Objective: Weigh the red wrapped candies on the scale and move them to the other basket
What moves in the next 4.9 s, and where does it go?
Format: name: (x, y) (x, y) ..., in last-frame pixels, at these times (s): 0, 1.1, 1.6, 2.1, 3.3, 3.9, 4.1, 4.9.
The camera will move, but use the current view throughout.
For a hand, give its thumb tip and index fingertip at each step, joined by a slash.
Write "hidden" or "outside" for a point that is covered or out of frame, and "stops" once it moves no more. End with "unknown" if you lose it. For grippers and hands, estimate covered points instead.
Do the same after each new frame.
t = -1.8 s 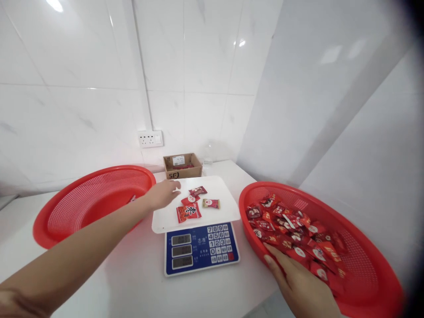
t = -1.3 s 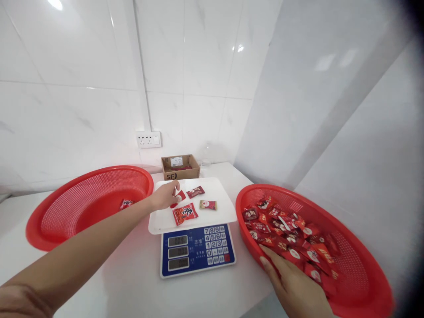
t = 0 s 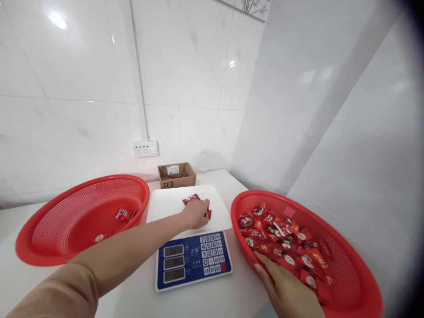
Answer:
handful of assorted wrapped candies: (201, 208) (119, 204) (100, 223) stops
orange-red wrapped candy: hidden hidden hidden hidden (190, 220) (182, 223) stops
red candy with white pattern: hidden hidden hidden hidden hidden (163, 214) (163, 214) (171, 206)
dark red wrapped candy: hidden hidden hidden hidden (195, 200) (196, 208) (196, 209) (192, 212)
left hand: (208, 214)/(207, 207) (129, 198)/(126, 190) unknown
right hand: (260, 265)/(255, 254) (259, 268)/(257, 257) (266, 254)/(255, 238) (250, 251)/(238, 224) (192, 210)/(189, 201) (199, 208)/(197, 199) (198, 207)/(194, 201) (193, 204)/(187, 198)

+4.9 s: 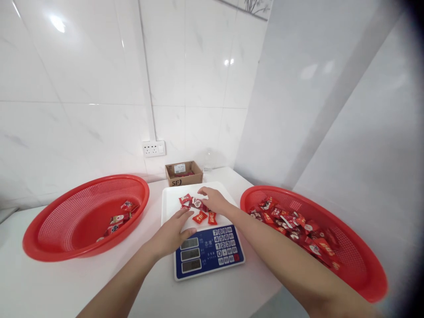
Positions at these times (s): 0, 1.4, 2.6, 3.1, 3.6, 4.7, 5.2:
orange-red wrapped candy: (199, 217) (199, 217) (199, 217) (199, 217) (193, 216) (197, 208) (197, 208)
orange-red wrapped candy: (213, 218) (213, 218) (213, 218) (213, 218) (200, 217) (203, 213) (203, 213)
red candy with white pattern: (185, 202) hidden (196, 205) stops
red candy with white label: (196, 203) hidden (198, 194) (202, 197) hidden (197, 197) (197, 197)
left hand: (195, 228)/(194, 212) (219, 218)/(209, 199) (190, 199)/(192, 200) (205, 204)/(202, 193) (204, 217)/(205, 195) (200, 207)/(194, 192) (213, 210)/(210, 199)
right hand: (204, 200)/(198, 194) (267, 255)/(260, 235) (269, 254)/(262, 238) stops

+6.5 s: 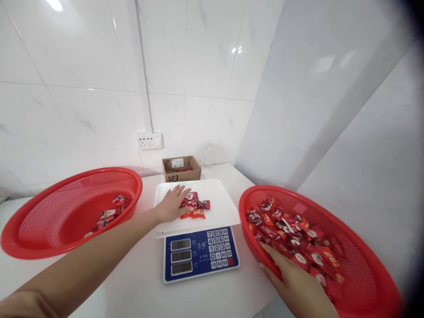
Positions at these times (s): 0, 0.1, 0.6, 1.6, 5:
left hand: (193, 208)/(191, 190) (193, 212)/(192, 191) (179, 216)/(183, 212) (190, 217)/(191, 201) unknown

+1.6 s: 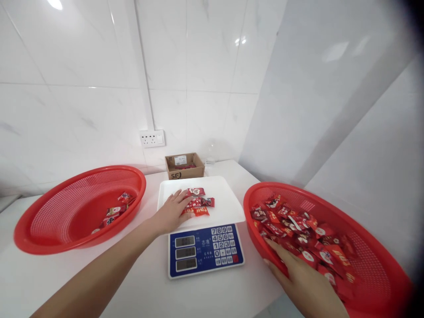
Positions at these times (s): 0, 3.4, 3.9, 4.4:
red plastic basket: (82, 208) hidden outside outside
red plastic basket with white sticker: hidden (33, 201) (33, 201) (70, 202)

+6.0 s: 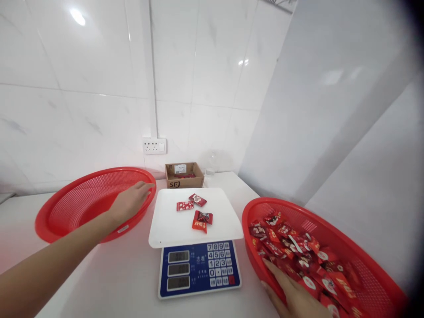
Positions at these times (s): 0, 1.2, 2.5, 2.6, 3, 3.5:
orange-red wrapped candy: (199, 225) (199, 225) (211, 232) (209, 230) (162, 206) hidden
red candy with white pattern: (185, 206) (198, 222) hidden hidden hidden hidden
left hand: (147, 191)/(153, 186) (200, 225)/(205, 218) (213, 236)/(214, 227) (209, 232)/(212, 228) (163, 204)/(165, 205) (150, 198)/(149, 192)

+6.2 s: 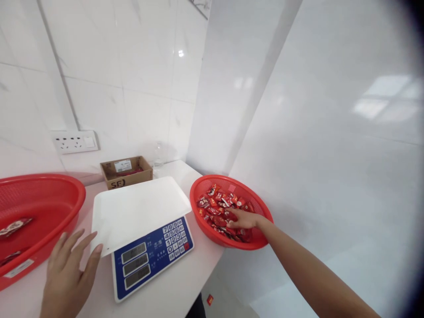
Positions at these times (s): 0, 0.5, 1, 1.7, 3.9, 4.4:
handful of red wrapped candies: hidden hidden hidden (185, 184) (135, 214) (135, 214)
right hand: (229, 226)/(226, 209) (214, 207)/(210, 194) unknown

